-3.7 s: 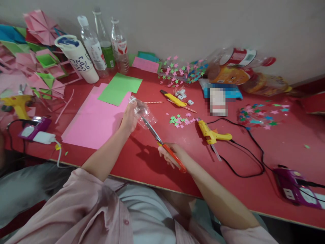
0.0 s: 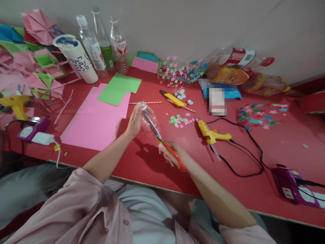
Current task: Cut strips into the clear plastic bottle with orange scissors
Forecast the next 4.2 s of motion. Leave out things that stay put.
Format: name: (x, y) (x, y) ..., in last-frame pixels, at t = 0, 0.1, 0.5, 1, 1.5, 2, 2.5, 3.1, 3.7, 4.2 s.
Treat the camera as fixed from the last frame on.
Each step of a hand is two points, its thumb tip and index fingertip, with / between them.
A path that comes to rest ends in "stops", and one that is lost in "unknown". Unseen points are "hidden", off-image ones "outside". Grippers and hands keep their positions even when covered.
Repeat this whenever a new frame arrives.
clear plastic bottle top: (149, 119) (150, 119) (150, 120) (144, 115) (135, 108) (138, 110) (139, 109) (140, 110) (140, 109) (143, 112)
orange-handled scissors: (161, 140) (161, 140) (162, 141) (162, 140) (168, 140) (165, 140) (164, 141) stops
left hand: (139, 103)/(148, 108) (140, 104)/(148, 107) (141, 105)/(148, 107) (133, 97)/(140, 105) (126, 95)/(131, 98) (130, 96)/(136, 101) (131, 96)/(135, 100) (132, 95)/(137, 102) (131, 95)/(136, 101) (134, 96)/(139, 102)
right hand: (154, 143)/(161, 153) (155, 143)/(162, 152) (152, 145)/(163, 152) (154, 143)/(162, 154) (159, 148)/(175, 150) (157, 147)/(172, 152) (156, 145)/(165, 154) stops

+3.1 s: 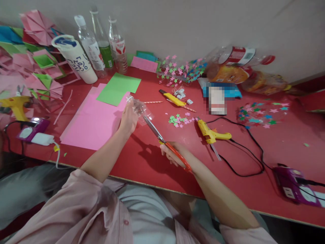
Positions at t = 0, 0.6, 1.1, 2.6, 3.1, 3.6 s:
clear plastic bottle top: (140, 110) (139, 109) (142, 112) (130, 104) (132, 103) (133, 103)
orange-handled scissors: (162, 140) (162, 140) (161, 140) (156, 126) stops
left hand: (131, 95)/(136, 102) (130, 95)/(135, 101) (133, 96)/(138, 101) (124, 92)/(130, 98) stops
right hand: (156, 144)/(164, 153) (154, 144)/(165, 153) (155, 144)/(163, 154) (147, 128)/(161, 138) (148, 129)/(159, 138) (147, 130)/(158, 139)

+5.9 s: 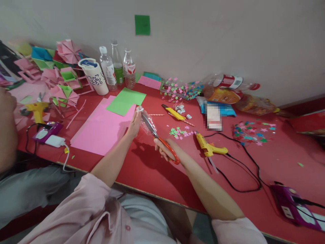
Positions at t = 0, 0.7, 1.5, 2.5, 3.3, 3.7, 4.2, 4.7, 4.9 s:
clear plastic bottle top: (145, 120) (145, 120) (147, 121) (141, 117) (139, 120) (137, 117) (135, 118) (139, 120) (139, 120)
orange-handled scissors: (157, 137) (157, 137) (159, 137) (167, 135) (163, 144) (161, 148) stops
left hand: (138, 108)/(144, 113) (139, 109)/(145, 114) (140, 109)/(146, 114) (136, 107)/(138, 110) (133, 107)/(139, 114) (132, 107)/(137, 111) (130, 107)/(136, 111) (135, 111)/(138, 114) (135, 111)/(138, 114)
right hand: (151, 138)/(157, 150) (148, 139)/(159, 148) (151, 138)/(159, 148) (159, 140)/(164, 147) (155, 150)/(165, 154) (151, 155)/(165, 159) stops

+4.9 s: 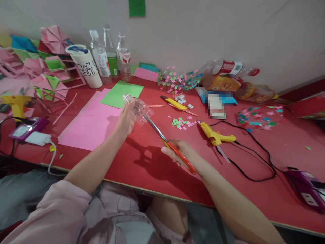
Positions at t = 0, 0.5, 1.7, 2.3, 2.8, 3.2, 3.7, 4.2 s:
clear plastic bottle top: (139, 108) (138, 108) (136, 110) (138, 110) (137, 110) (142, 112) (140, 113) (144, 115)
left hand: (133, 96)/(136, 101) (133, 96)/(137, 101) (126, 91)/(134, 103) (129, 93)/(135, 102) (127, 93)/(134, 101) (133, 96)/(138, 103) stops
right hand: (155, 149)/(172, 152) (155, 149)/(171, 152) (153, 146)/(165, 154) stops

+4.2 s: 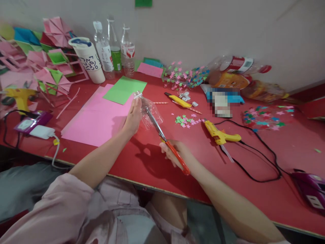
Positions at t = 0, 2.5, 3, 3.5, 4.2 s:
clear plastic bottle top: (147, 112) (152, 117) (152, 117) (145, 111) (136, 103)
left hand: (137, 94)/(145, 100) (142, 102)/(149, 98) (143, 102)/(150, 99) unknown
right hand: (155, 142)/(167, 152) (157, 137)/(166, 151) (155, 139)/(168, 151) (156, 139)/(162, 151) (158, 141)/(175, 146)

